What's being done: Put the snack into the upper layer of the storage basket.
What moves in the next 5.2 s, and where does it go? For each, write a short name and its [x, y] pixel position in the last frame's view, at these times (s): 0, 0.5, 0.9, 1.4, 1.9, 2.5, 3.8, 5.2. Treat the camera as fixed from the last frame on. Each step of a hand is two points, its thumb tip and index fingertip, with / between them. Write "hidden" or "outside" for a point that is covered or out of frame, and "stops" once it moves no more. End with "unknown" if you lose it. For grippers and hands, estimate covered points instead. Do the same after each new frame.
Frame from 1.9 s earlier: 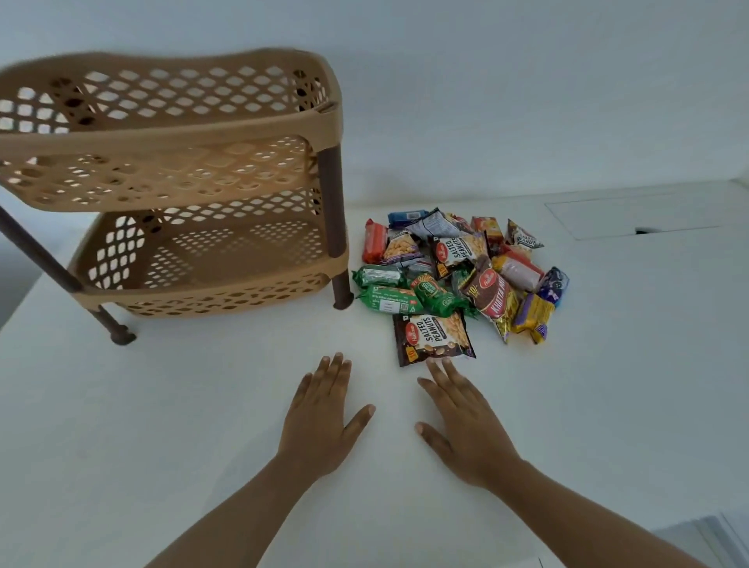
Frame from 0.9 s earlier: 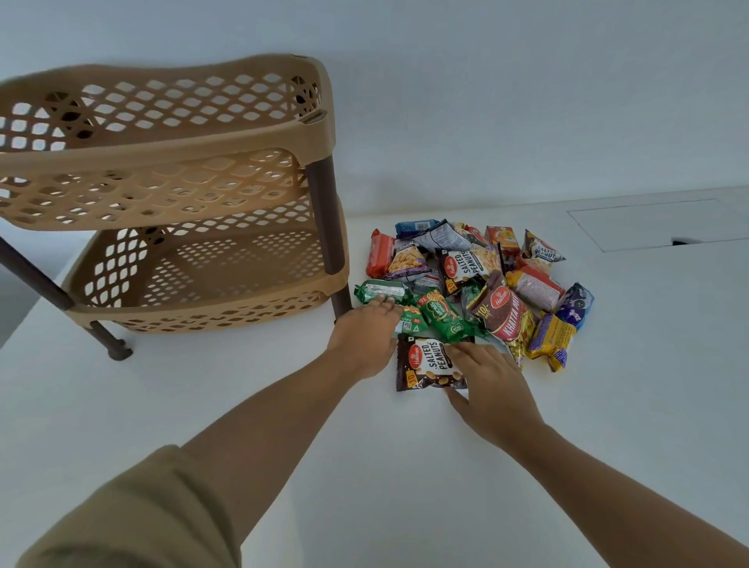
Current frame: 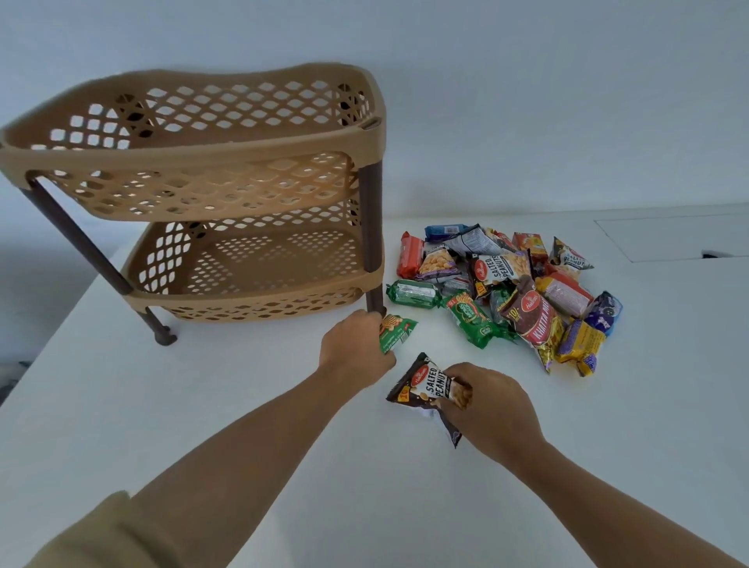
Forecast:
green biscuit packet: [392, 333] [286, 286] [205, 51] [245, 23] [297, 104] [323, 129] [330, 127] [330, 127]
salted peanuts packet: [431, 392] [388, 336] [300, 134] [287, 20] [300, 135] [310, 143] stops
left hand: [392, 352]/[380, 332] [296, 309]/[282, 273] [230, 64]/[195, 33] [253, 25]/[236, 31] [304, 100]/[296, 104] [322, 126]/[308, 130] [354, 100]/outside [440, 379]/[425, 346]
right hand: [441, 398]/[443, 376] [392, 357]/[402, 331] [313, 164]/[321, 111] [297, 18]/outside [304, 133]/[300, 115] [331, 131]/[320, 122] [419, 105]/[421, 76] [461, 342]/[481, 324]

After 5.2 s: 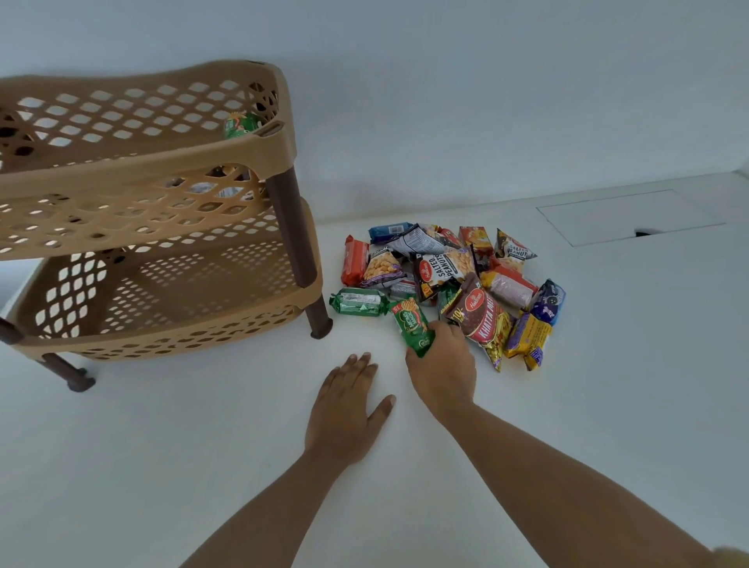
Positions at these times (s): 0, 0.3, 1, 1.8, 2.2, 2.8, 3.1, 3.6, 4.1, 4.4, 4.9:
green biscuit packet: [413, 326] [408, 343] [389, 355] [360, 361] [251, 287] [114, 103] [160, 160] [162, 184] [165, 182] [165, 179] [154, 175]
maroon and yellow snack packet: [480, 316] [480, 316] [473, 305] [464, 304] [400, 193] outside [127, 22] [139, 103] [177, 140] [180, 146] [170, 140]
left hand: [390, 392]/[374, 357] [391, 358]/[384, 361] [391, 346]/[389, 356] [360, 352]/[358, 358] [212, 270]/[219, 287] [95, 83]/[91, 105] [155, 153]/[142, 165] [148, 173]/[132, 189] [144, 179]/[141, 190] [141, 181]/[144, 190] [139, 154]/[127, 167]
right hand: [410, 349]/[429, 328] [397, 358]/[409, 369] [458, 320]/[480, 287] [463, 328]/[477, 293] [378, 225]/[378, 177] outside [103, 20]/outside [135, 102]/[119, 78] [137, 117]/[156, 110] [171, 148]/[162, 117] [159, 118]/[159, 88]

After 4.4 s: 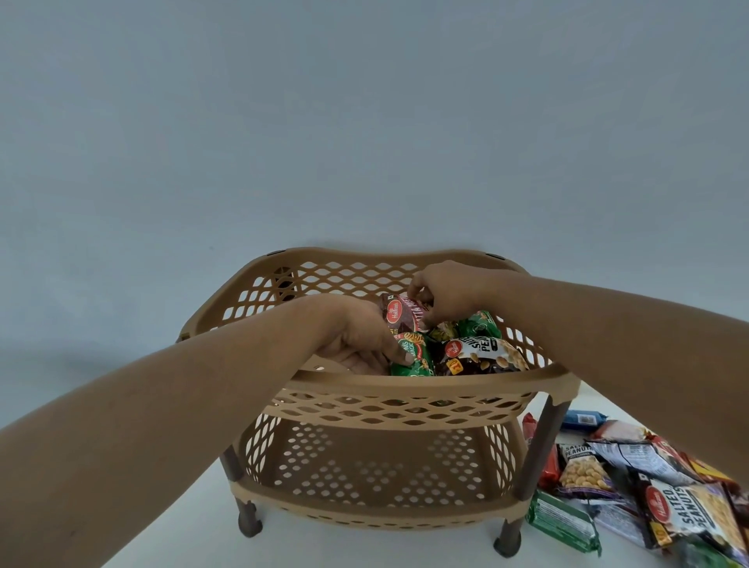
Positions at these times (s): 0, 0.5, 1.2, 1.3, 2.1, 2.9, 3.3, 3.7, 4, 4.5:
green biscuit packet: [702, 555] [702, 555] [702, 555] [702, 555] outside outside outside [376, 368] [342, 321] [363, 356]
yellow and purple biscuit packet: outside outside outside outside outside outside outside [607, 535] [467, 274] [376, 266]
left hand: [405, 363]/[396, 365] [414, 342]/[391, 345] outside outside outside outside outside/[573, 550] [402, 381]/[376, 322] [356, 313]/[337, 310] [369, 370]/[355, 363]
right hand: [417, 324]/[408, 293] [422, 304]/[420, 276] outside/[610, 525] outside outside outside outside/[707, 553] [585, 491]/[544, 352] [462, 341]/[456, 217] [382, 295]/[362, 238]

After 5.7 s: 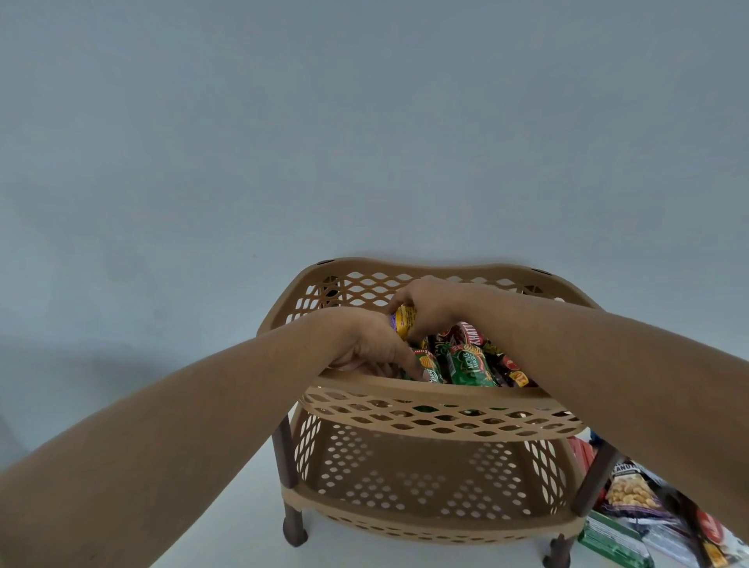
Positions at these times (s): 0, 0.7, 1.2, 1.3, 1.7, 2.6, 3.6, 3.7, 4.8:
green biscuit packet: [616, 540] [616, 540] [616, 540] [616, 540] [616, 540] [641, 553] outside outside outside
red, yellow and white snack packet: outside outside outside outside outside outside outside outside [729, 564]
left hand: [422, 383]/[403, 380] [410, 312]/[370, 325] [490, 516]/[447, 444] outside/[495, 532] outside outside/[654, 527] outside/[638, 546] outside/[656, 562] outside
right hand: [404, 340]/[385, 307] [405, 305]/[400, 279] [555, 438]/[551, 413] [591, 537]/[583, 514] outside outside outside outside outside

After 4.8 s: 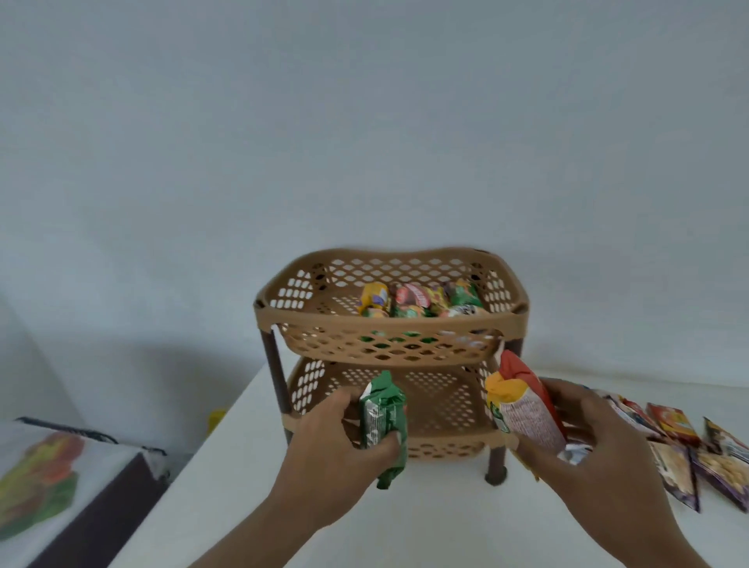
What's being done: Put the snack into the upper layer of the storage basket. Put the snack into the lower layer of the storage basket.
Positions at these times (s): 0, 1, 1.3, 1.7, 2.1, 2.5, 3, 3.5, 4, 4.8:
green biscuit packet: [384, 426] [323, 300] [328, 312] [316, 313] [316, 311] [316, 309] [313, 306] [312, 307] [312, 307] hidden
red, yellow and white snack packet: [525, 404] [335, 237] [343, 242] [332, 260] [324, 277] [330, 291] stops
left hand: [398, 441]/[383, 412] [330, 296]/[332, 288] [330, 318]/[328, 314] [324, 313]/[314, 311] [331, 316]/[313, 310] [323, 314]/[317, 307] [323, 308]/[307, 299] [311, 280]/[325, 260] [313, 382]/[315, 352] [521, 563]/[493, 508]
right hand: [509, 450]/[530, 391] [328, 268]/[345, 215] [336, 266]/[349, 225] [334, 277]/[334, 245] [322, 291]/[322, 265] [330, 304]/[322, 282] [331, 293]/[325, 278] [341, 270]/[327, 271] [359, 343]/[348, 332] outside/[624, 553]

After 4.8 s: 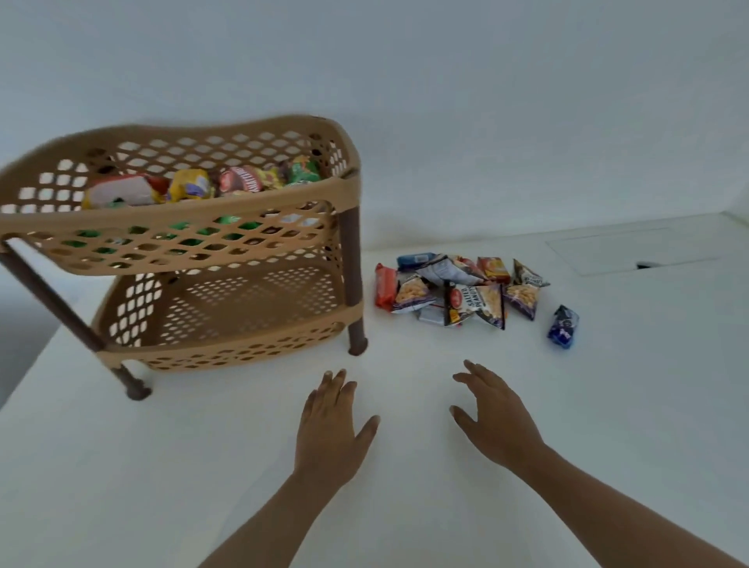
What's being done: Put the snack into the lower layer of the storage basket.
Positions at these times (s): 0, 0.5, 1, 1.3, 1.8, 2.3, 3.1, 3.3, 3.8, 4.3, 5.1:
salted peanuts packet: [474, 302] [474, 302] [474, 302] [474, 302] [472, 324] [480, 337] [447, 357] [445, 359] [441, 367] [405, 392] [271, 374]
yellow and orange biscuit packet: hidden [558, 282] [558, 282] [558, 282] [558, 282] [558, 282] [513, 288] [503, 293] [513, 306] [515, 348] [286, 329]
left hand: [375, 410]/[353, 374] [417, 409]/[382, 378] [415, 408]/[384, 382] [413, 408]/[385, 383] [413, 406]/[384, 382] [482, 370]/[467, 358] [450, 354]/[452, 354] [447, 355]/[450, 355] [438, 366]/[441, 364] [406, 389]/[409, 389] [257, 366]/[264, 381]
right hand: [451, 407]/[453, 375] [485, 397]/[481, 357] [487, 394]/[480, 361] [497, 347]/[501, 329] [496, 326]/[496, 325] [503, 339]/[496, 338] [490, 313]/[497, 307] [485, 318]/[494, 300] [490, 331]/[502, 327] [495, 368]/[504, 364] [335, 346]/[345, 333]

